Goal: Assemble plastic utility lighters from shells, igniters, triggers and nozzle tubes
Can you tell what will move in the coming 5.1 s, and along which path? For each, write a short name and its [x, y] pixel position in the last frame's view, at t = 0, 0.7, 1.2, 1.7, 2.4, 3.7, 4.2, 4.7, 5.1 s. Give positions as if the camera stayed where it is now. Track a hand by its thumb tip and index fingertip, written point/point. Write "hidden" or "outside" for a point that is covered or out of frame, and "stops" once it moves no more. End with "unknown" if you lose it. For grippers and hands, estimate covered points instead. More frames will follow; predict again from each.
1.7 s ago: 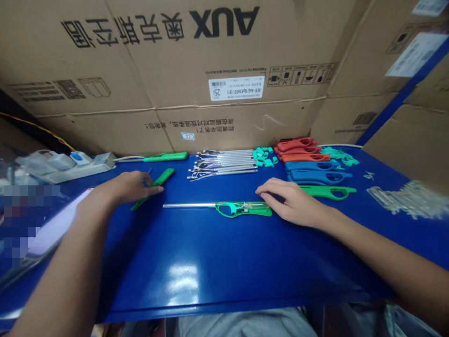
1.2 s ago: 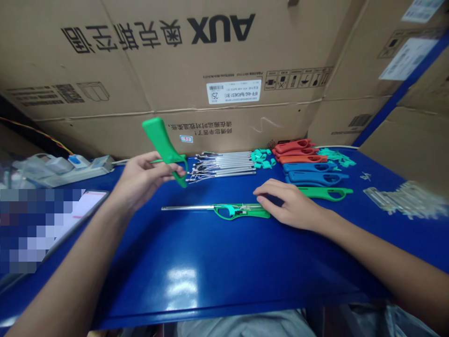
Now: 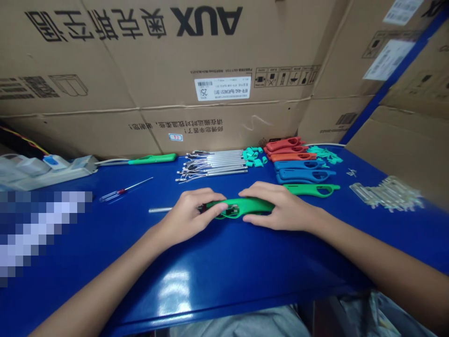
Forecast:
green lighter shell half: [243, 205] [242, 200] [243, 210] [245, 214] [247, 221] [245, 202] [244, 201] [244, 202] [240, 210]
left hand: [226, 206]/[230, 205] [227, 203]/[228, 190] [225, 197]/[213, 216] [224, 197]/[204, 220] [226, 202]/[210, 223] [223, 210]/[229, 194] [226, 207]/[230, 196] [225, 204]/[226, 195] [226, 199]/[221, 208]
right hand: [246, 215]/[238, 201] [245, 206]/[239, 198] [239, 207]/[240, 208] [241, 202]/[244, 210] [245, 209]/[238, 222] [245, 215]/[247, 205] [249, 206]/[244, 201] [247, 206]/[241, 199] [244, 203]/[242, 211]

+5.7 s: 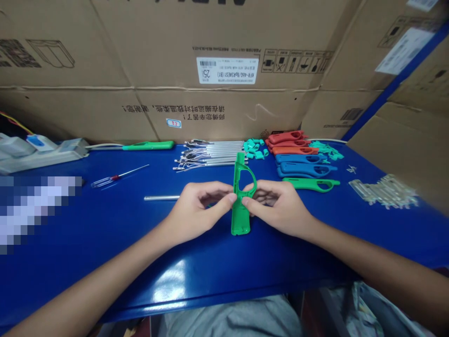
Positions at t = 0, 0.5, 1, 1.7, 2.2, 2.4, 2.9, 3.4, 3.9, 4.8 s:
left hand: [238, 197]/[242, 200] [239, 201]/[240, 203] [242, 203]/[247, 203] [244, 204]/[251, 222] [239, 196]/[247, 200] [238, 194]/[243, 199] [236, 193]/[240, 199] [235, 190]/[233, 207] [236, 190]/[231, 209] [234, 191]/[225, 212]
right hand: [241, 200]/[243, 202] [240, 210]/[246, 204] [240, 208]/[244, 195] [244, 208]/[258, 198] [239, 204]/[253, 200] [238, 207]/[245, 201] [241, 205]/[241, 197] [242, 203]/[245, 196] stops

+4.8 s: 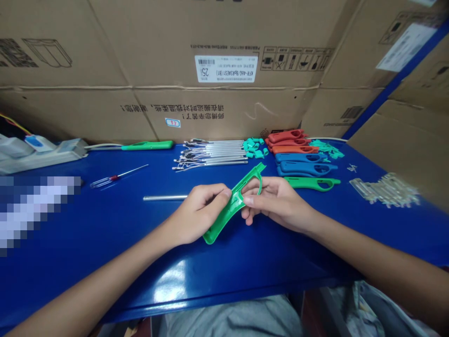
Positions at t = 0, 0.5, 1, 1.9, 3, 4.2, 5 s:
green lighter shell half: [236, 201] [235, 202] [236, 202] [236, 200] [220, 171] [234, 196] [231, 198]
green lighter body with metal tube: [179, 198] [179, 198] [179, 198] [179, 198] [179, 198] [179, 198] [219, 203]
left hand: [234, 190]/[225, 212] [235, 191]/[228, 215] [233, 192]/[224, 213] [234, 190]/[232, 213] [221, 172]/[224, 182] [200, 202]/[206, 192] [196, 201]/[200, 200]
right hand: [243, 201]/[243, 197] [245, 196]/[243, 199] [246, 192]/[246, 206] [249, 187]/[244, 201] [237, 219]/[238, 184] [252, 203]/[244, 191] [250, 207]/[242, 194]

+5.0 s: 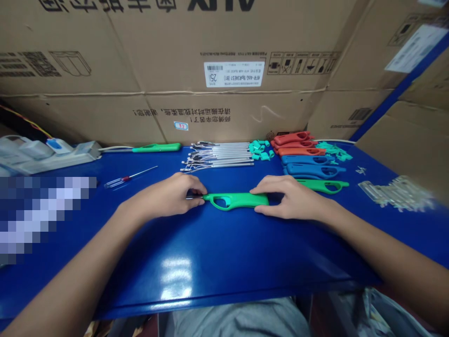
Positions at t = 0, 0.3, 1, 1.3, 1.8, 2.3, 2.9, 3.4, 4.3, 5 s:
left hand: [204, 202]/[207, 201] [201, 202]/[205, 201] [206, 199]/[209, 201] [205, 200]/[209, 202] [206, 199]/[207, 204] [205, 202]/[203, 209] [207, 202]/[207, 208] [207, 203]/[207, 207] [205, 205]/[205, 207] [215, 209]/[219, 198]
right hand: [257, 208]/[249, 196] [255, 209]/[248, 196] [256, 209]/[248, 196] [255, 209]/[248, 196] [255, 208]/[248, 197] [255, 208]/[248, 198] [256, 205]/[247, 196] [256, 205]/[246, 196] [255, 209]/[248, 198] [260, 198]/[257, 198]

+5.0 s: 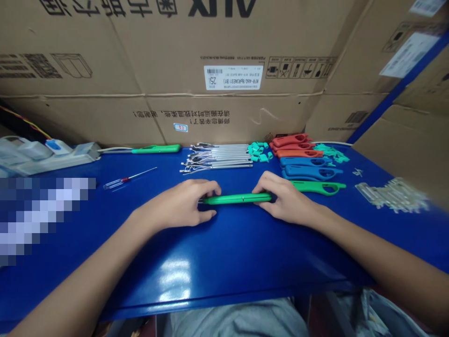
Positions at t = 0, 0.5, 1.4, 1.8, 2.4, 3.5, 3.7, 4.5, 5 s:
green lighter shell half: [238, 198] [238, 197] [242, 203] [241, 201] [238, 199] [246, 186] stops
green lighter body with metal tube: [229, 201] [231, 200] [238, 204] [237, 202] [233, 201] [241, 192] [242, 192] [240, 195] [239, 195]
left hand: [215, 211]/[218, 199] [230, 205]/[226, 206] [238, 209]/[231, 208] [239, 209]/[232, 202] [237, 207]/[226, 211] [242, 200]/[240, 208] [241, 200]/[238, 209] [243, 196]/[237, 210] [231, 196]/[222, 210]
right hand: [258, 199]/[256, 199] [252, 203]/[251, 197] [247, 210]/[246, 203] [249, 205]/[249, 202] [245, 207]/[238, 199] [246, 195]/[253, 163] [245, 193]/[251, 164] [250, 180]/[257, 169] [251, 189]/[256, 177]

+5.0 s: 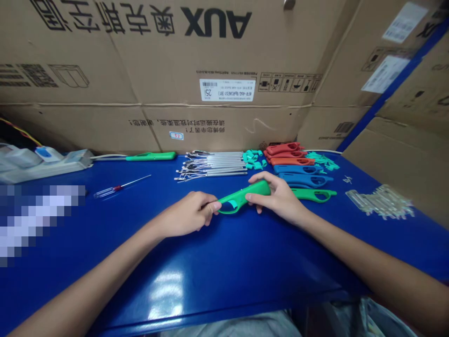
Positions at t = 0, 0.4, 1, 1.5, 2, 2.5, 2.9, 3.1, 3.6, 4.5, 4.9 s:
green lighter shell half: [241, 197] [241, 211] [240, 216] [246, 209] [239, 208] [238, 215] [244, 210] [244, 210] [290, 165] [298, 161] [273, 191]
green lighter body with metal tube: [233, 203] [234, 216] [234, 220] [234, 213] [233, 210] [235, 215] [239, 210] [239, 210] [280, 158] [288, 155] [262, 185]
small teal plastic cap: hidden hidden hidden hidden hidden hidden hidden hidden hidden [235, 175] [191, 175]
left hand: [226, 204]/[216, 219] [225, 215]/[211, 228] [228, 219]/[217, 230] [225, 215]/[218, 225] [227, 213]/[225, 210] [233, 219]/[224, 221] [217, 210]/[215, 216] [216, 211]/[211, 221] [219, 173]/[217, 166] [236, 182]/[240, 176] [193, 177]/[193, 173]
right hand: [245, 197]/[250, 185] [246, 213]/[248, 211] [236, 222]/[237, 215] [240, 213]/[241, 210] [240, 211]/[239, 212] [236, 222]/[237, 220] [241, 216]/[238, 215] [241, 216]/[238, 214] [277, 165]/[271, 165] [284, 160]/[277, 162] [258, 190]/[252, 188]

